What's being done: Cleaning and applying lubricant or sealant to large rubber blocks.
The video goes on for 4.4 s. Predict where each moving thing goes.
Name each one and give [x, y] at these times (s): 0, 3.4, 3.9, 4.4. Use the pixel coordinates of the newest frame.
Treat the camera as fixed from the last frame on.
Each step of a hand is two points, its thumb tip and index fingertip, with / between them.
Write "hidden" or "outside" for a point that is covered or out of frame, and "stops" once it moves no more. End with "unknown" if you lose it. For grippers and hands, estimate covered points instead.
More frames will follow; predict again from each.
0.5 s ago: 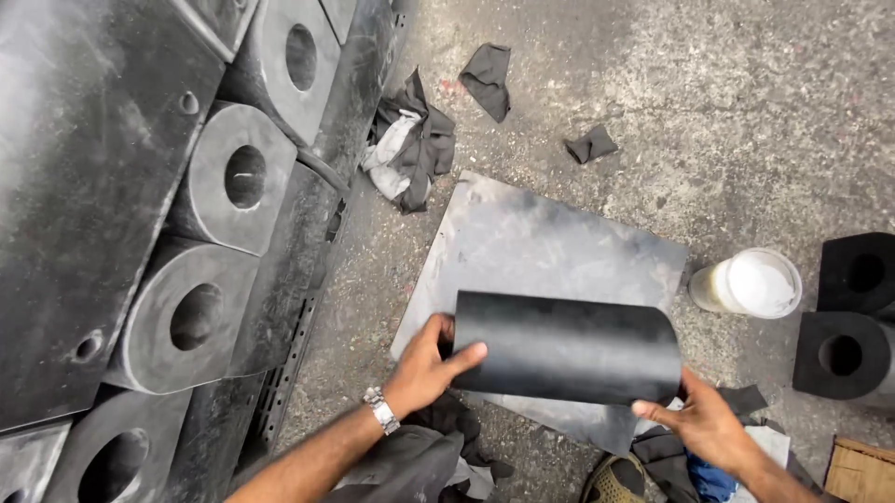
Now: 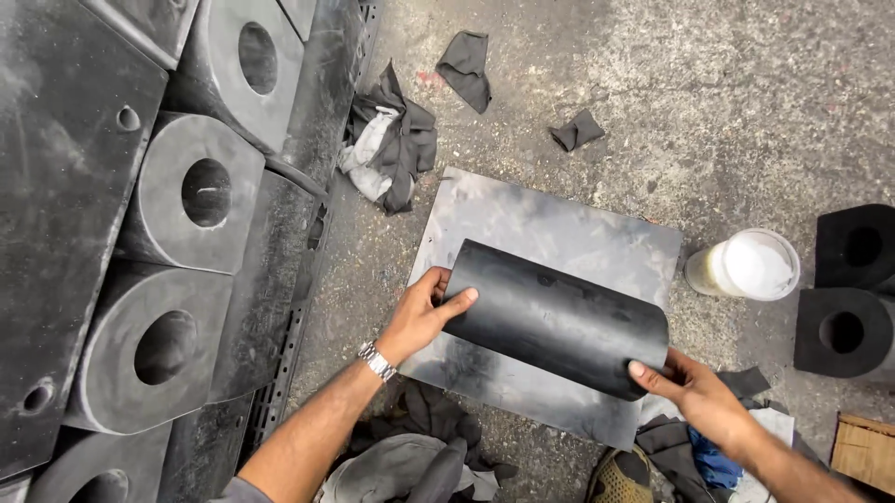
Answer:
black D-shaped rubber block: [555, 319] outside stops
long wooden rod: hidden [872, 226] outside outside
bunch of dark and light grey rags: [387, 140] [612, 277] [624, 315] [592, 255]
left hand: [472, 297]/[456, 289] [603, 405]/[610, 354] [600, 367]/[575, 287] [886, 305]/[809, 268]
right hand: [634, 373]/[648, 365] outside unknown

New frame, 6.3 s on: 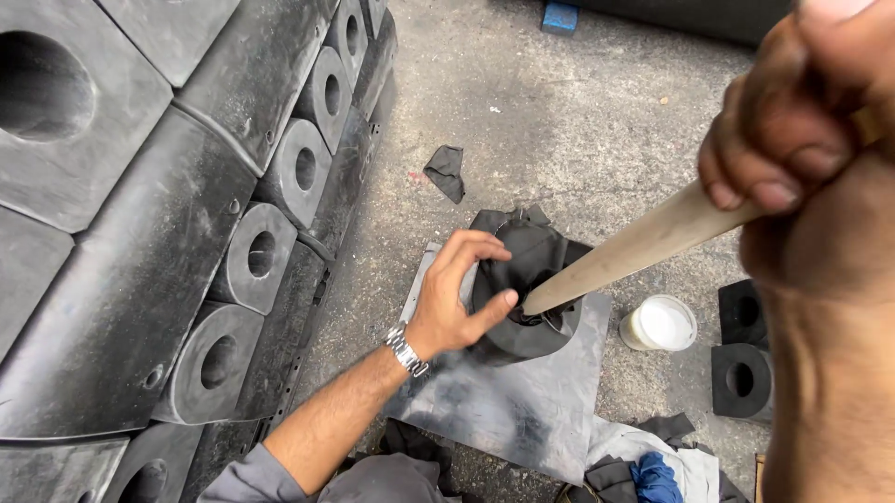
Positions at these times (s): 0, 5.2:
black D-shaped rubber block: [524, 333] [592, 359]
bunch of dark and light grey rags: [526, 265] [395, 232]
left hand: [513, 296]/[502, 261] [512, 367]/[505, 349]

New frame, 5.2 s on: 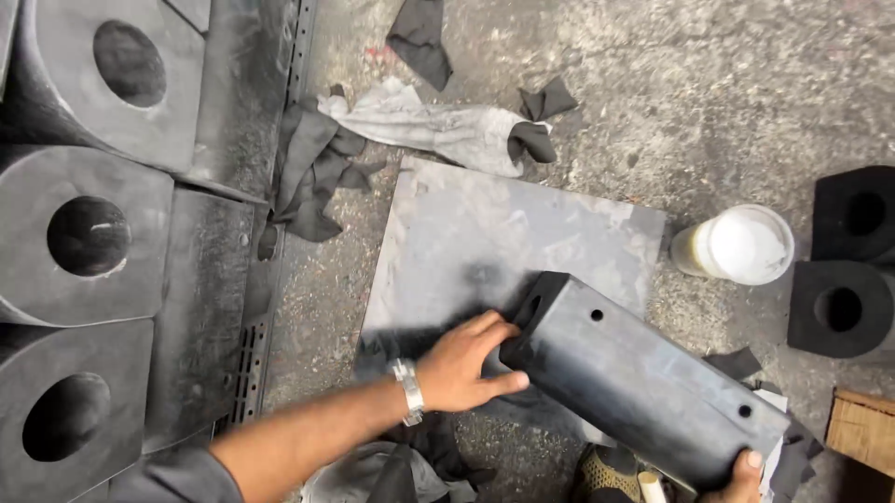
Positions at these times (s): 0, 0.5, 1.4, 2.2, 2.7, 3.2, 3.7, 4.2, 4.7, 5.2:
black D-shaped rubber block: [643, 384] [582, 322] [531, 314] [531, 314] [531, 314] [531, 314] [531, 314] [531, 314] [531, 314] [514, 312]
blue cloth: hidden [725, 474] [756, 474] [677, 468] [670, 495] outside [671, 449] [775, 333] [728, 234] [780, 258]
left hand: [518, 369]/[508, 333] [482, 268]/[459, 263] [559, 425]/[553, 395] [638, 450]/[638, 423] [649, 456]/[644, 452] outside/[693, 459] [652, 456]/[644, 436] [595, 464]/[590, 456] [406, 307]/[412, 307] [416, 284]/[423, 281]

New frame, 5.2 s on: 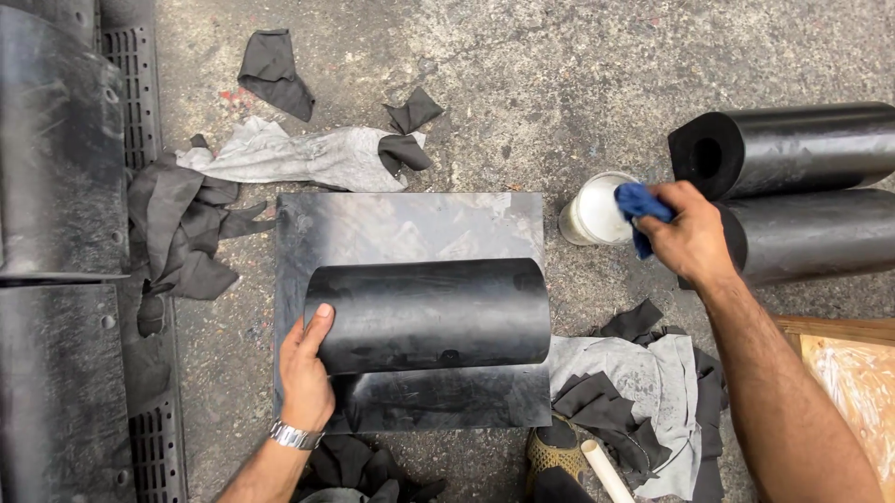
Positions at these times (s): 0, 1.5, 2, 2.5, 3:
black D-shaped rubber block: [427, 316] [479, 296] [453, 311] [441, 307] [427, 285]
blue cloth: [640, 210] [416, 285] [356, 380] [356, 373] [377, 333]
left hand: [321, 313]/[333, 307] [379, 342]/[368, 315] [318, 317]/[345, 312] [303, 302]/[334, 290] [304, 293]/[337, 283]
right hand: [643, 210]/[656, 185] [439, 295]/[450, 274] [418, 347]/[407, 319] [386, 371]/[374, 340] [398, 352]/[377, 317]

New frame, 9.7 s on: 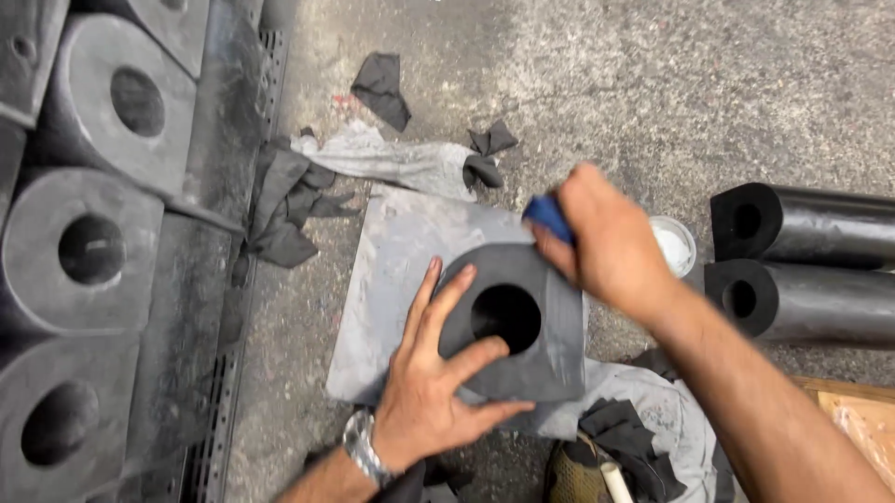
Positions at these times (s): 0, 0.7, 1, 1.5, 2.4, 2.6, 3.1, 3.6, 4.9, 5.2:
black D-shaped rubber block: [512, 321] [508, 328] [505, 338] [510, 335] [515, 334] [521, 314] [519, 313] [509, 326] [446, 236] [468, 310]
blue cloth: [548, 218] [554, 383] [455, 260] [434, 276] [448, 255] [454, 367] [387, 303] [500, 249] [503, 369] [584, 409]
left hand: [523, 405]/[500, 354] [516, 407]/[498, 354] [520, 411]/[492, 343] [516, 404]/[487, 342] [515, 399]/[437, 281] [505, 392]/[444, 282] [508, 398]/[475, 300] [510, 400]/[433, 270] [435, 245]/[387, 225] [367, 238]/[374, 243]
right hand: [534, 258]/[559, 233] [556, 398]/[563, 359] [462, 280]/[479, 251] [449, 286]/[466, 256] [441, 271]/[463, 249] [462, 385]/[474, 350] [402, 341]/[411, 313] [490, 261]/[514, 242] [518, 341]/[506, 356] [600, 396]/[576, 377]

